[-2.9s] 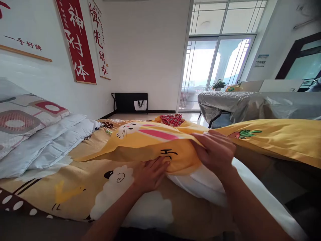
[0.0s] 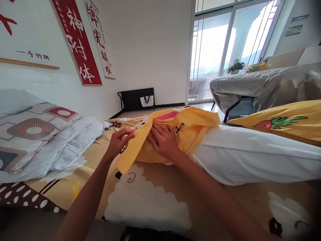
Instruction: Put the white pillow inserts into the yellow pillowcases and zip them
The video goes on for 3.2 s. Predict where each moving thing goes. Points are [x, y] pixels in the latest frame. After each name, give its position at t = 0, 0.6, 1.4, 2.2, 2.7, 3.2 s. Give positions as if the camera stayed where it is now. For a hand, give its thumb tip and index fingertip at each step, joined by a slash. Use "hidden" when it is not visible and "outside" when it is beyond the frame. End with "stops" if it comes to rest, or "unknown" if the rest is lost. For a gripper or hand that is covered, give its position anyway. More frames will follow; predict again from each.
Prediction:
yellow rabbit pillowcase: [168, 135] [171, 134] [163, 136] [159, 141] stops
white pillow insert: [241, 154] [250, 155] [242, 150] [258, 161] [255, 162] [255, 163]
left hand: [134, 134]/[134, 135] [130, 121]/[131, 127] [131, 138]/[127, 126] [108, 133]/[114, 131] [125, 146]/[126, 146] [132, 148]/[129, 142]
right hand: [149, 136]/[148, 128] [143, 124]/[141, 128] [138, 119]/[136, 119] [135, 116]/[138, 124] [139, 110]/[140, 117] [138, 107]/[139, 117]

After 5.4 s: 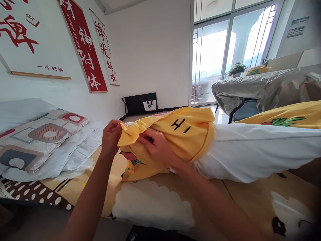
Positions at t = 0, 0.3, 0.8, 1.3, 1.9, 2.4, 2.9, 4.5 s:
yellow rabbit pillowcase: [166, 142] [165, 142] [161, 141] [160, 139] [150, 142] [149, 147] [144, 146] [140, 146]
white pillow insert: [238, 151] [237, 148] [230, 141] [237, 143] [229, 146] [231, 147] [227, 147] [215, 141]
right hand: [139, 138]/[141, 143] [140, 130]/[145, 135] [149, 121]/[141, 121] [155, 111]/[158, 117] [155, 108]/[157, 113] [144, 103]/[146, 112] [145, 113]/[142, 114] [140, 124]/[144, 119]

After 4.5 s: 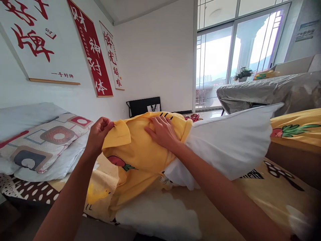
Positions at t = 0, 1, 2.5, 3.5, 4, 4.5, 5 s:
yellow rabbit pillowcase: [145, 151] [148, 155] [147, 152] [143, 156] [146, 161] [153, 159] [147, 154]
white pillow insert: [221, 147] [233, 149] [235, 149] [240, 150] [242, 152] [240, 151] [231, 152]
left hand: [116, 122]/[109, 126] [116, 110]/[116, 122] [96, 123]/[111, 125] unknown
right hand: [145, 129]/[149, 124] [127, 130]/[126, 120] [132, 111]/[148, 117] [123, 114]/[141, 122] [114, 120]/[129, 131] [126, 115]/[135, 124] [155, 128]/[161, 132]

